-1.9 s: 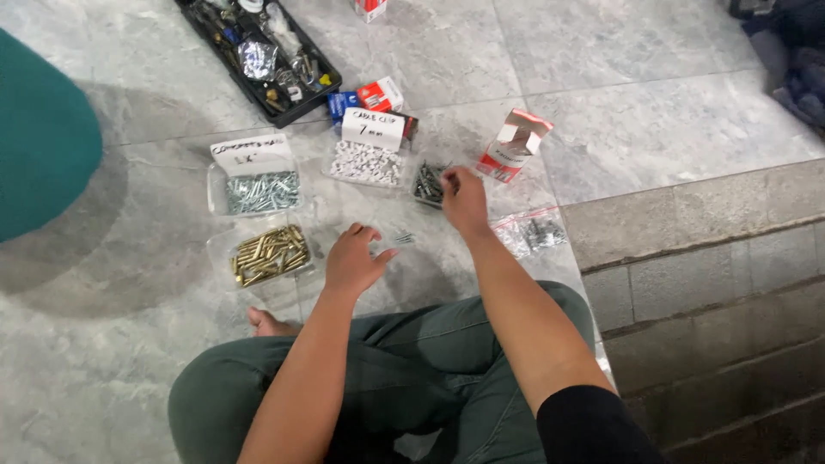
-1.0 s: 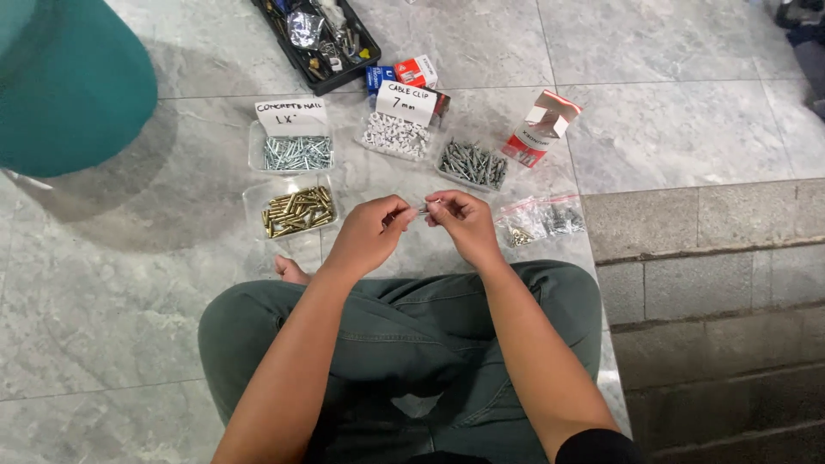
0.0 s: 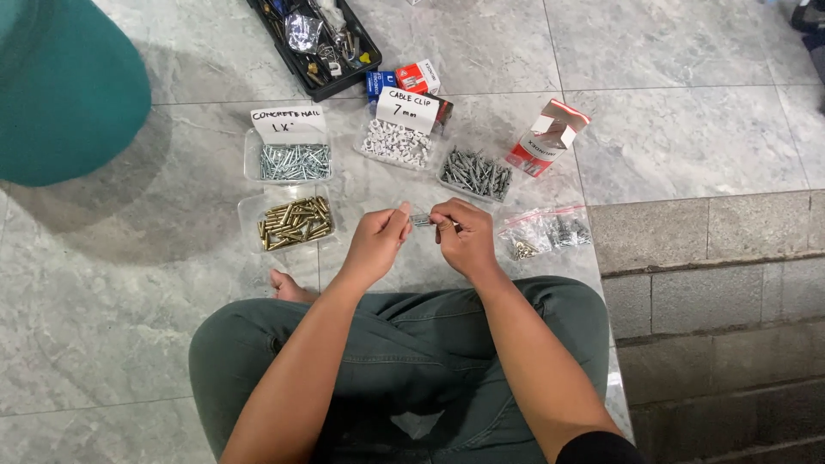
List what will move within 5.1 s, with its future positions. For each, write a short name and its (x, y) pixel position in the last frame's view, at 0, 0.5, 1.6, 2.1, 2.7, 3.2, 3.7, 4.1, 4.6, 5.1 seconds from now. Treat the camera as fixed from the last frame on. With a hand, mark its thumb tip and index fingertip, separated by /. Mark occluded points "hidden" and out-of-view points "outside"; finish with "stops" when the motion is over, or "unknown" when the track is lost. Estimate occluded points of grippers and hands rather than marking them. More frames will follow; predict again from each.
silver screw: (425, 219) (425, 221) (422, 215) (426, 214) (421, 216) (420, 215) (426, 212) (418, 214) (426, 228) (424, 236)
left hand: (406, 208)/(404, 242) (404, 205)/(408, 235) (406, 206)/(408, 245) (409, 207)/(413, 228) (403, 206)/(394, 245) (404, 204)/(403, 245) (411, 207)/(410, 224) (390, 209)/(393, 238) (390, 243)/(390, 243) (383, 246)/(380, 257)
right hand: (434, 207)/(431, 221) (429, 213)/(428, 227) (431, 207)/(426, 209) (426, 209)/(427, 211) (428, 209)/(428, 213) (426, 208)/(424, 211) (428, 210)/(429, 210) (422, 211)/(422, 208) (430, 232)/(429, 231) (431, 238)/(435, 221)

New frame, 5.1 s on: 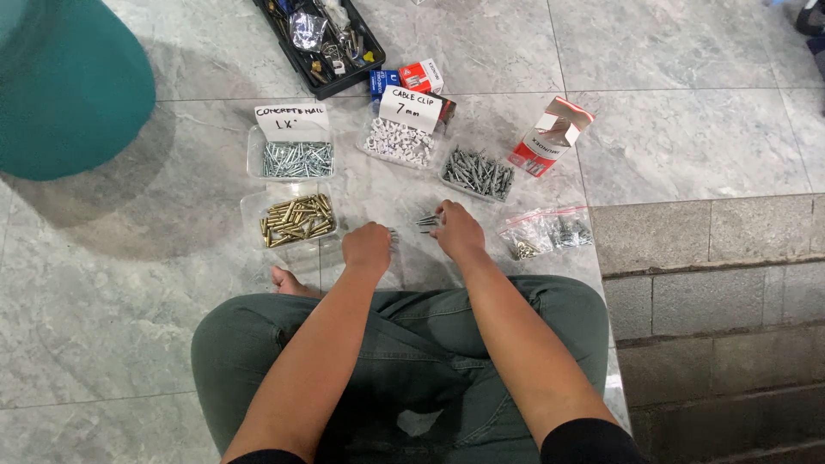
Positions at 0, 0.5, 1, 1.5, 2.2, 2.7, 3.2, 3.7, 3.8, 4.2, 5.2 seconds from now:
silver screw: hidden hidden hidden hidden hidden hidden (500, 159) (417, 223) (421, 222) (435, 219) (427, 215)
left hand: (384, 242)/(380, 253) (392, 254)/(390, 225) (383, 236)/(382, 220) (382, 234)/(381, 222) (374, 182)/(379, 171) (395, 178)/(403, 174) (406, 189)/(410, 182) (406, 228)/(421, 215) (420, 234)/(421, 236) (430, 221)/(426, 218) (417, 208)/(416, 241)
right hand: (432, 234)/(436, 217) (428, 228)/(426, 219) (427, 224)/(427, 212) (410, 241)/(403, 233) (500, 184)/(500, 168) (485, 187)/(486, 185) (501, 169)/(495, 158) (423, 224)/(424, 220) (428, 226)/(427, 231) (446, 204)/(443, 224) (434, 208)/(432, 218)

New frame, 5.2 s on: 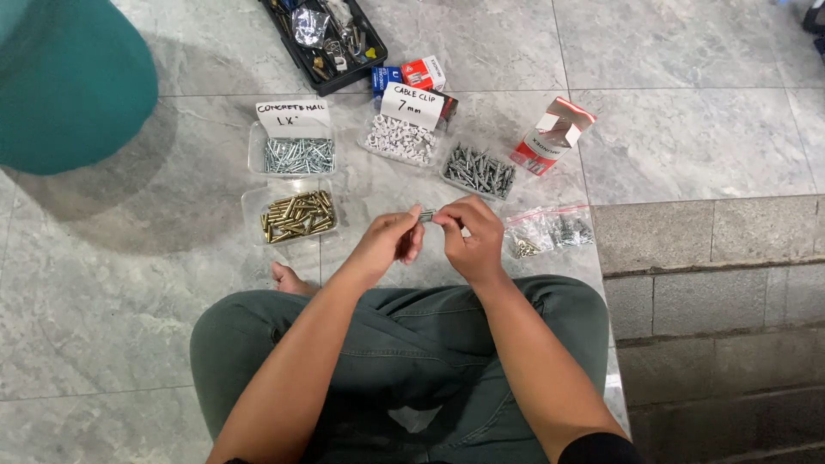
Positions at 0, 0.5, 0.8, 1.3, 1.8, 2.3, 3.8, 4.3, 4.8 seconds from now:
silver screw: (429, 215) (430, 213) (433, 212) (423, 214) (423, 214) (428, 212) (436, 236) hidden hidden
left hand: (419, 208)/(417, 241) (415, 206)/(422, 236) (418, 202)/(420, 229) (413, 200)/(416, 235) (411, 202)/(416, 236) (417, 200)/(417, 225) (388, 237)/(394, 242) (393, 247)/(391, 214) (395, 229)/(398, 215)
right hand: (436, 208)/(434, 218) (434, 201)/(436, 211) (436, 206)/(437, 217) (430, 207)/(430, 214) (427, 207)/(429, 215) (435, 205)/(432, 220) (438, 235)/(439, 234) (431, 232)/(434, 207) (428, 211)/(427, 202)

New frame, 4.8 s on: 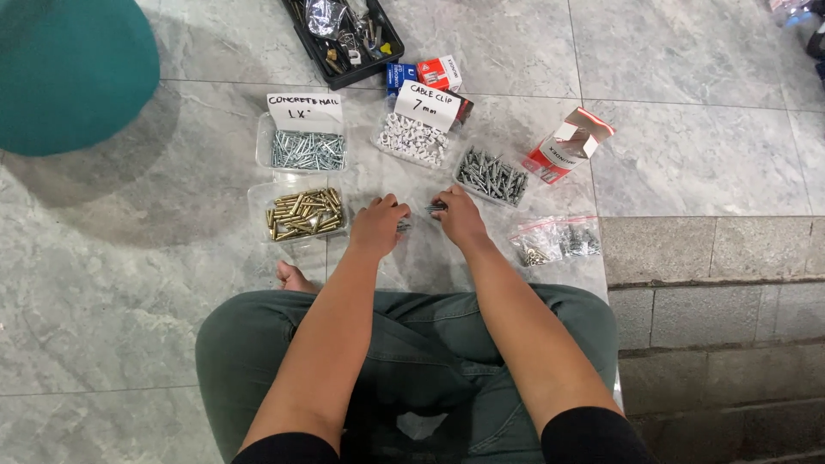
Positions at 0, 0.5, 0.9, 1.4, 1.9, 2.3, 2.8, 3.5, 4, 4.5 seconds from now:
left hand: (400, 233)/(404, 218) (399, 220)/(400, 209) (411, 224)/(410, 199) (436, 213)/(422, 187) (441, 219)/(453, 228) (435, 229)/(440, 222) (441, 214)/(437, 219) (435, 210)/(430, 231) (443, 210)/(426, 241) (449, 209)/(434, 225)
right hand: (433, 216)/(432, 206) (430, 209)/(435, 199) (476, 175)/(478, 164) (482, 166)/(485, 163) (447, 230)/(451, 213) (461, 216)/(450, 234) (461, 196)/(454, 211) (456, 202)/(453, 214) (462, 203)/(457, 216) (458, 203)/(450, 222)

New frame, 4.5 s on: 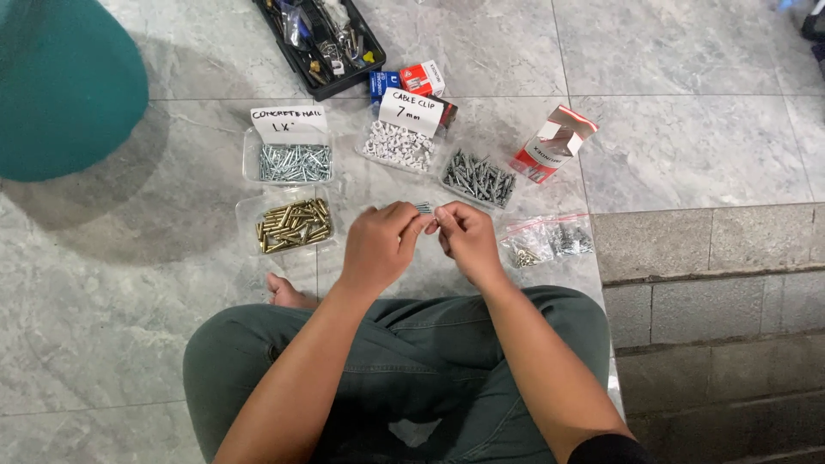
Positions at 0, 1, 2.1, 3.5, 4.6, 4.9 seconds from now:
silver screw: (433, 220) (428, 223) (432, 217) (424, 246) hidden hidden
left hand: (429, 215)/(415, 231) (418, 206)/(416, 251) (425, 215)/(417, 225) (377, 256)/(383, 253) (442, 246)/(437, 248) (442, 248)/(437, 252)
right hand: (440, 207)/(433, 227) (434, 211)/(435, 222) (441, 206)/(436, 226) (428, 247)/(428, 243) (479, 188)/(478, 176) (478, 182)/(480, 172)

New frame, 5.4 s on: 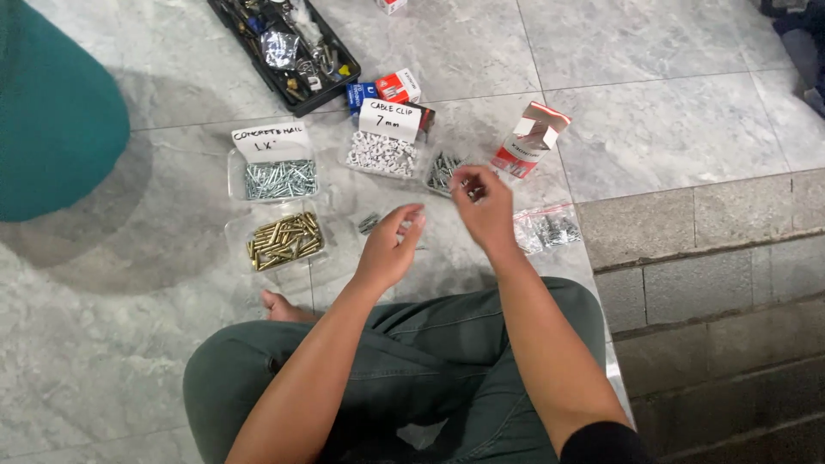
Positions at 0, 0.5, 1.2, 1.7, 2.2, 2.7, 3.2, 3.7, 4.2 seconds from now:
silver screw: hidden (421, 223) (414, 219) (411, 221) (407, 223) (406, 221) (412, 220) (403, 236) (419, 246)
left hand: (421, 218)/(420, 207) (419, 227)/(418, 223) (405, 217)/(404, 216) (396, 212)/(401, 242) (396, 208)/(401, 244) (396, 203)/(400, 241) (397, 214)/(397, 231) (387, 222)/(394, 245) (411, 225)/(408, 257)
right hand: (454, 186)/(455, 173) (434, 215)/(426, 223) (423, 207)/(419, 228) (418, 208)/(419, 222) (414, 213)/(414, 222) (411, 215)/(415, 223) (414, 213)/(416, 223) (405, 235)/(412, 242) (421, 246)/(426, 249)

